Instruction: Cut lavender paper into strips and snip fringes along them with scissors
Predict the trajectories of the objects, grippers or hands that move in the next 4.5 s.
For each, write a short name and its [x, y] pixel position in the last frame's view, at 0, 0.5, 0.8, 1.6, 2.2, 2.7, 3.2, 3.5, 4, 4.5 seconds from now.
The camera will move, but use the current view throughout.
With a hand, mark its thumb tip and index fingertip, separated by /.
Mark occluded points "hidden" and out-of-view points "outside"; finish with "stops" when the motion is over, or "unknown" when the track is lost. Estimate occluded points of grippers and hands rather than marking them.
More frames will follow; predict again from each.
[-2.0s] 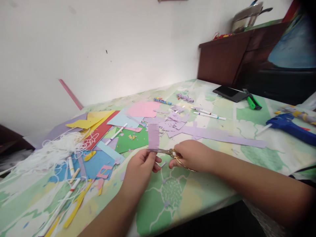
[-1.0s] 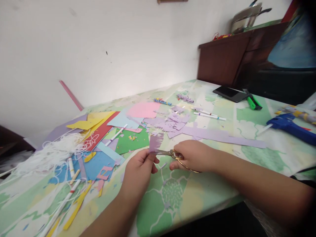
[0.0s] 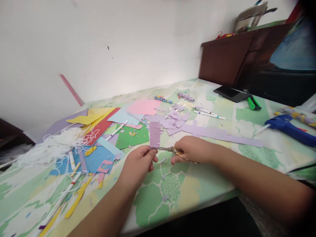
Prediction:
gold-handled scissors: [173, 149] [173, 149] [174, 149] [177, 143] [181, 132] [201, 106] [214, 123] [209, 114] [171, 136] [178, 131]
short fringed lavender paper piece: [155, 135] [155, 135] [155, 134] [150, 135] [174, 155] hidden hidden hidden hidden hidden
long lavender paper strip: [216, 134] [216, 134] [216, 134] [216, 134] [216, 134] [216, 134] [206, 132] [193, 137] [136, 158] [152, 139]
left hand: [156, 150]/[157, 160] [156, 148]/[156, 160] [156, 149]/[156, 161] [152, 147]/[152, 156] [163, 156]/[161, 165] [168, 161]/[167, 165] [170, 167]/[169, 170] [160, 149]/[161, 141] [138, 134]/[138, 133] [151, 139]/[152, 141]
right hand: [172, 164]/[182, 158] [173, 163]/[183, 157] [173, 164]/[183, 157] [176, 156]/[186, 150] [175, 151]/[178, 148] [196, 116]/[202, 116] [213, 128]/[213, 128] [193, 125]/[197, 125] [162, 151]/[167, 148] [164, 145]/[171, 142]

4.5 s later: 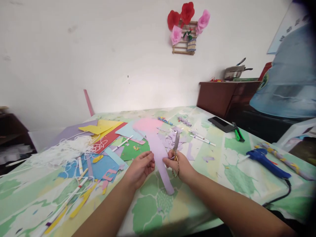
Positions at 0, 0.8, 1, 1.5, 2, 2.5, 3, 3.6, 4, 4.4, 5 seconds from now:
gold-handled scissors: [175, 151] [168, 159] [167, 162] [167, 163] [179, 147] [194, 144] [180, 153] [163, 163] [163, 164] stops
long lavender paper strip: [159, 153] [141, 147] [131, 150] [146, 146] [165, 164] [176, 144] [152, 147] [139, 144] [143, 147] [144, 148] [143, 150]
left hand: [154, 154]/[155, 156] [149, 152]/[148, 148] [144, 150]/[143, 148] [151, 153]/[152, 151] [159, 168]/[160, 169] [182, 179]/[180, 169] [156, 150]/[155, 147] [147, 147]/[147, 148] [151, 150]/[151, 150] stops
right hand: [163, 160]/[169, 159] [163, 167]/[172, 167] [162, 171]/[171, 171] [162, 172]/[172, 173] [171, 155]/[173, 154] [183, 143]/[185, 145] [169, 155]/[173, 158] [158, 166]/[165, 173] [158, 167]/[162, 175] [157, 168]/[161, 177] [156, 171]/[160, 176]

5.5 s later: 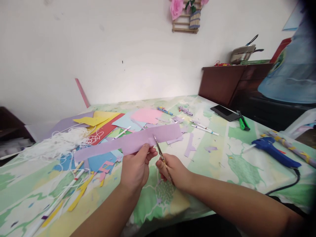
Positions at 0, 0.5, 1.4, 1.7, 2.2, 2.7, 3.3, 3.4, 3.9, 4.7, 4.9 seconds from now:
gold-handled scissors: [162, 158] [163, 159] [162, 158] [162, 160] [185, 140] [172, 169] [168, 179] [165, 182] [161, 172] [159, 167] [158, 167]
long lavender paper strip: [134, 142] [133, 144] [133, 143] [132, 142] [151, 141] [154, 168] [151, 179] stops
left hand: [149, 143]/[149, 145] [150, 144]/[149, 144] [149, 144]/[149, 144] [146, 142]/[146, 143] [154, 146]/[155, 148] [173, 167]/[180, 167] [147, 192]/[148, 180] [147, 193]/[149, 180] [146, 190]/[147, 182] [143, 190]/[147, 184] [144, 190]/[147, 182]
right hand: [156, 162]/[161, 169] [155, 164]/[159, 169] [154, 164]/[159, 170] [153, 167]/[161, 171] [180, 145]/[188, 147] [177, 172]/[176, 168] [176, 183]/[173, 182] [174, 186]/[172, 184] [167, 178]/[166, 179] [162, 176]/[165, 173] [162, 176]/[166, 173]

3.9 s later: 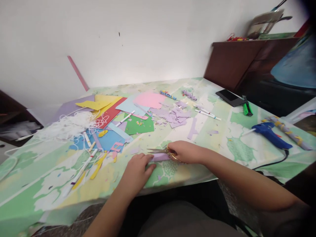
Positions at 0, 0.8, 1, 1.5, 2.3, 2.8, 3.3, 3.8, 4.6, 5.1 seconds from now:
gold-handled scissors: [167, 151] [164, 147] [164, 147] [164, 147] [156, 146] [170, 142] [183, 133] [197, 161] [197, 163] [188, 164]
long lavender paper strip: [159, 157] [159, 157] [159, 157] [159, 157] [152, 158] [158, 157] [173, 156] [171, 159] [161, 152] [153, 140]
left hand: [155, 165]/[155, 159] [152, 165]/[155, 161] [153, 165]/[155, 159] [154, 167]/[156, 161] [154, 167]/[154, 168] [154, 168]/[155, 162] [169, 162]/[168, 163] [165, 169]/[169, 163] [160, 167]/[165, 158] [158, 148]/[154, 149]
right hand: [172, 156]/[171, 157] [168, 155]/[170, 152] [168, 155]/[171, 153] [168, 155]/[170, 152] [156, 161]/[163, 148] [167, 154]/[175, 146] [183, 141]/[191, 141] [201, 169]/[208, 164] [200, 157]/[215, 183] [190, 170]/[191, 182]

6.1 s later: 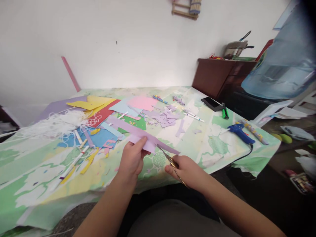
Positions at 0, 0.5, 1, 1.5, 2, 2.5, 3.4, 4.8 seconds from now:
gold-handled scissors: [171, 161] [176, 144] [167, 141] [166, 132] [170, 122] [178, 121] [167, 139] [163, 142]
long lavender paper strip: [143, 138] [151, 140] [149, 140] [153, 137] [160, 133] [164, 129] [148, 120] [154, 121]
left hand: [147, 138]/[146, 136] [152, 137]/[147, 132] [156, 142]/[155, 138] [160, 140]/[163, 141] [155, 128]/[157, 129] [157, 137]/[164, 129] [152, 124]/[152, 126] [147, 122]/[151, 127]
right hand: [166, 169]/[173, 171] [170, 154]/[178, 152] [162, 152]/[169, 144] [161, 141]/[164, 137] [163, 131]/[166, 129] [172, 122]/[171, 128] [167, 142]/[171, 151] [156, 147]/[161, 148]

